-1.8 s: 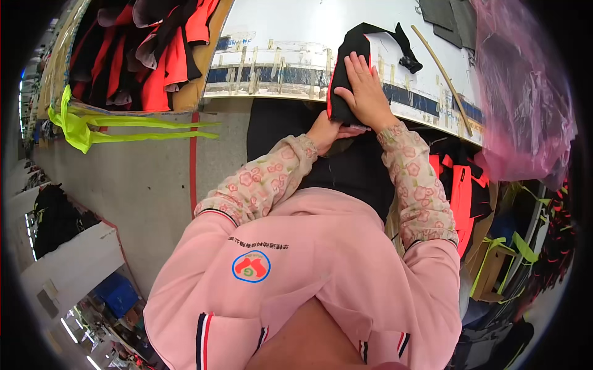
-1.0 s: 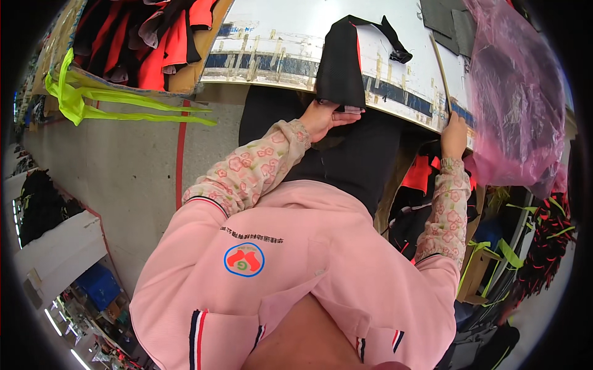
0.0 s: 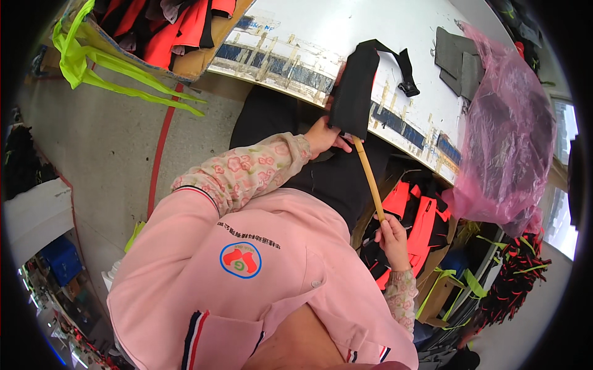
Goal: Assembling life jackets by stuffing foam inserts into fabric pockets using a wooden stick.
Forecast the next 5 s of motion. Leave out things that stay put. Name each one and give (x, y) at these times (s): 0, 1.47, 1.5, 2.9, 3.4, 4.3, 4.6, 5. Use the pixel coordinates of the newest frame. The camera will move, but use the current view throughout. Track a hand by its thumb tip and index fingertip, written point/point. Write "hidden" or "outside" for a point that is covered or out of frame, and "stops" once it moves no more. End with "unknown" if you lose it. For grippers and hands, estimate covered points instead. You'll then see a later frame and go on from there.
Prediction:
black and red fabric pocket with buckle: (354, 92) (351, 87) (352, 88) (330, 33) (334, 43) stops
wooden stick: (369, 176) (360, 150) (360, 151) (390, 140) (505, 174) hidden hidden (491, 130)
gray foam insert: hidden hidden hidden hidden hidden hidden (496, 85) (483, 87)
pink plastic bag: (505, 139) (505, 139) (505, 139) (505, 139) (524, 148) (529, 145) (532, 141) (532, 148)
left hand: (347, 121)/(356, 129) (351, 124)/(358, 132) (351, 125)/(358, 131) (330, 68)/(337, 77) (329, 74)/(335, 82) (332, 79)/(332, 89) stops
right hand: (386, 221)/(377, 217) (358, 193)/(346, 193) (356, 190)/(344, 190) (398, 191)/(397, 186) (489, 181)/(485, 178) (502, 137)/(504, 133) (499, 143)/(498, 134) (491, 167)/(494, 154)

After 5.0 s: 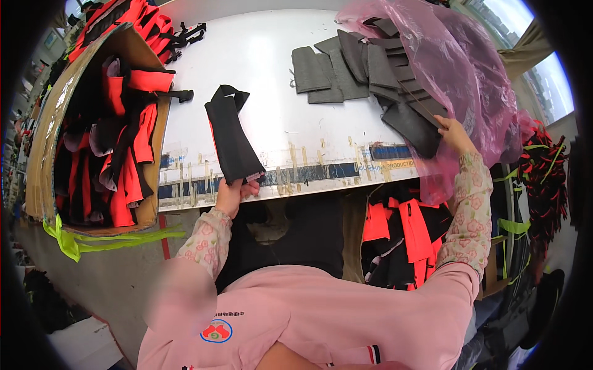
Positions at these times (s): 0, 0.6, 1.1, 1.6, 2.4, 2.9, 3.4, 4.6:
black and red fabric pocket with buckle: (232, 141) (232, 140) (233, 150) (245, 165) (245, 157) (258, 154) (259, 162) (259, 168)
wooden stick: (412, 100) (410, 105) (336, 143) stops
gray foam insert: (383, 67) (361, 108) (361, 108) (362, 104) (241, 247) (251, 222) hidden hidden
pink plastic bag: (459, 79) (450, 92) stops
left hand: (242, 172)/(253, 176) (243, 169)/(251, 173) (242, 179)/(254, 179) (258, 194)/(268, 193) (261, 183)/(273, 179) (269, 184)/(280, 181) (275, 195)/(280, 184) (266, 206)/(269, 195)
right hand: (440, 130)/(435, 116) (443, 167)/(441, 145) (363, 147)/(363, 128) (368, 134)/(360, 117) (319, 230)/(288, 225) (284, 225)/(269, 213) (277, 199)/(279, 201) (255, 218)/(263, 220)

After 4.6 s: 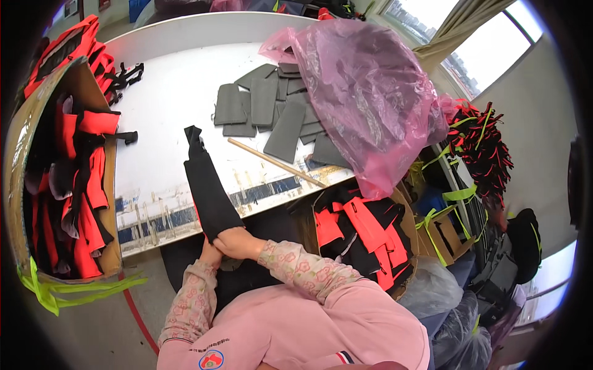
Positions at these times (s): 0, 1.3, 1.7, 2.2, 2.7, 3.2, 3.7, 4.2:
black and red fabric pocket with buckle: (209, 196) (206, 192) (198, 193) (199, 183) (195, 183) (193, 188) (199, 203) (194, 191)
left hand: (223, 231)/(223, 221) (224, 226)/(230, 225) (209, 223)/(216, 222) (212, 221)/(217, 220) (194, 224)/(211, 226) (216, 234)/(222, 233) (216, 229)/(223, 234) (214, 225)/(220, 228)
right hand: (216, 243)/(223, 244) (218, 236)/(224, 239) (220, 246)/(207, 231) (219, 236)/(203, 219) (210, 241)/(199, 216) (206, 238)/(196, 210) (177, 189)/(178, 161) (199, 214)/(195, 185)

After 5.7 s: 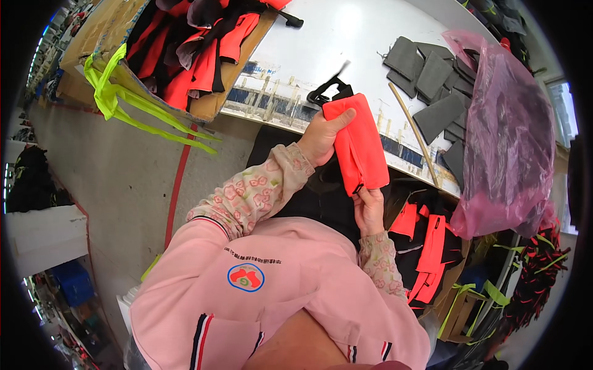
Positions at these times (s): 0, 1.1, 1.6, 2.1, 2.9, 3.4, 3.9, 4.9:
black and red fabric pocket with buckle: (357, 143) (431, 305) (437, 289) stops
black and red fabric pocket with strap: hidden hidden hidden hidden (355, 121) (360, 85) (339, 119) (339, 121)
left hand: (352, 111)/(359, 107) (325, 125)/(331, 132) (266, 69)/(269, 71) (187, 38)/(212, 36) (346, 159)/(357, 168) (346, 136)/(349, 124) (333, 150)/(337, 148) (336, 150)/(344, 155)
right hand: (361, 186)/(364, 171) (414, 325)/(414, 322) (433, 316)/(433, 320) (464, 234)/(463, 232) (368, 109)/(355, 106) (369, 73)/(379, 78) (343, 109)/(359, 93) unknown

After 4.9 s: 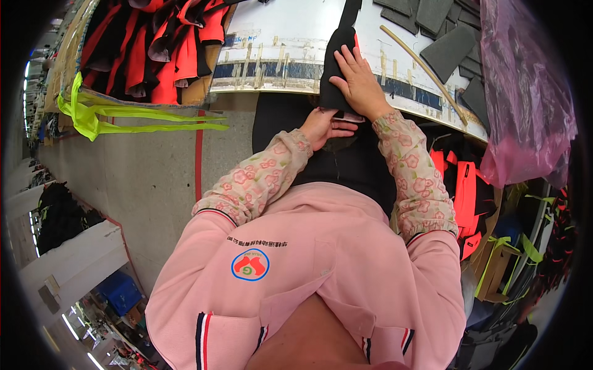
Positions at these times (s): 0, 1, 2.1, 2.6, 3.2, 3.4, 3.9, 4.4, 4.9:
wooden stick: (428, 71) (428, 71) (427, 68) (388, 154) (367, 128) (362, 120) (359, 120) (366, 132) (370, 123)
black and red fabric pocket with strap: (337, 72) (338, 68) (343, 67) (343, 67) (346, 73) (346, 71) (340, 68) (354, 72) (349, 70)
left hand: (341, 104)/(351, 107) (343, 105)/(349, 104) (346, 96)/(358, 102) (348, 99)/(360, 105) (351, 107)/(355, 112) (356, 109)/(354, 115) (349, 106)/(358, 110) (355, 116)/(363, 111) (353, 110)/(362, 112)

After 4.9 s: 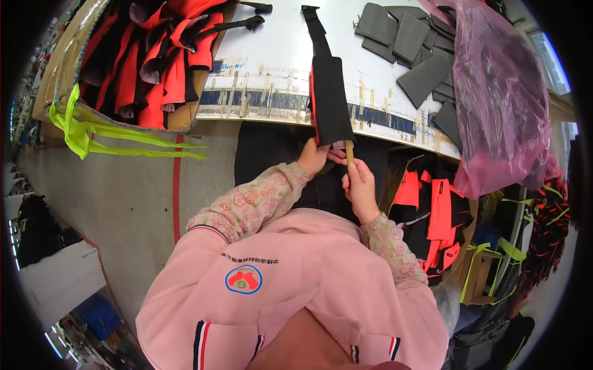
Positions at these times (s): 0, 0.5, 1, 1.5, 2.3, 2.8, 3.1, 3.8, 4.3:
wooden stick: (349, 151) (347, 174) (348, 149) (347, 155) (400, 116) (407, 90) stops
black and red fabric pocket with strap: (330, 100) (322, 95) (324, 104) (325, 99) (306, 84) (307, 85) (307, 84) (315, 81) (316, 80)
gray foam insert: (423, 80) (423, 80) (423, 80) (423, 80) (423, 80) (423, 80) (428, 72) (357, 140) (357, 133)
left hand: (333, 138)/(341, 140) (327, 130)/(334, 137) (329, 142)/(330, 145) (321, 140)/(329, 145) (315, 116)/(321, 122) (314, 116)/(322, 122) (314, 117)/(322, 124) (319, 113)/(327, 113) (323, 116)/(333, 118)
right hand: (351, 164)/(343, 164) (364, 214)/(361, 211) (356, 166)/(357, 164) (351, 161)/(341, 162) (424, 158)/(420, 155) (403, 89)/(414, 74) (411, 96)/(413, 81) (399, 161)/(386, 143) (385, 155)/(374, 137)

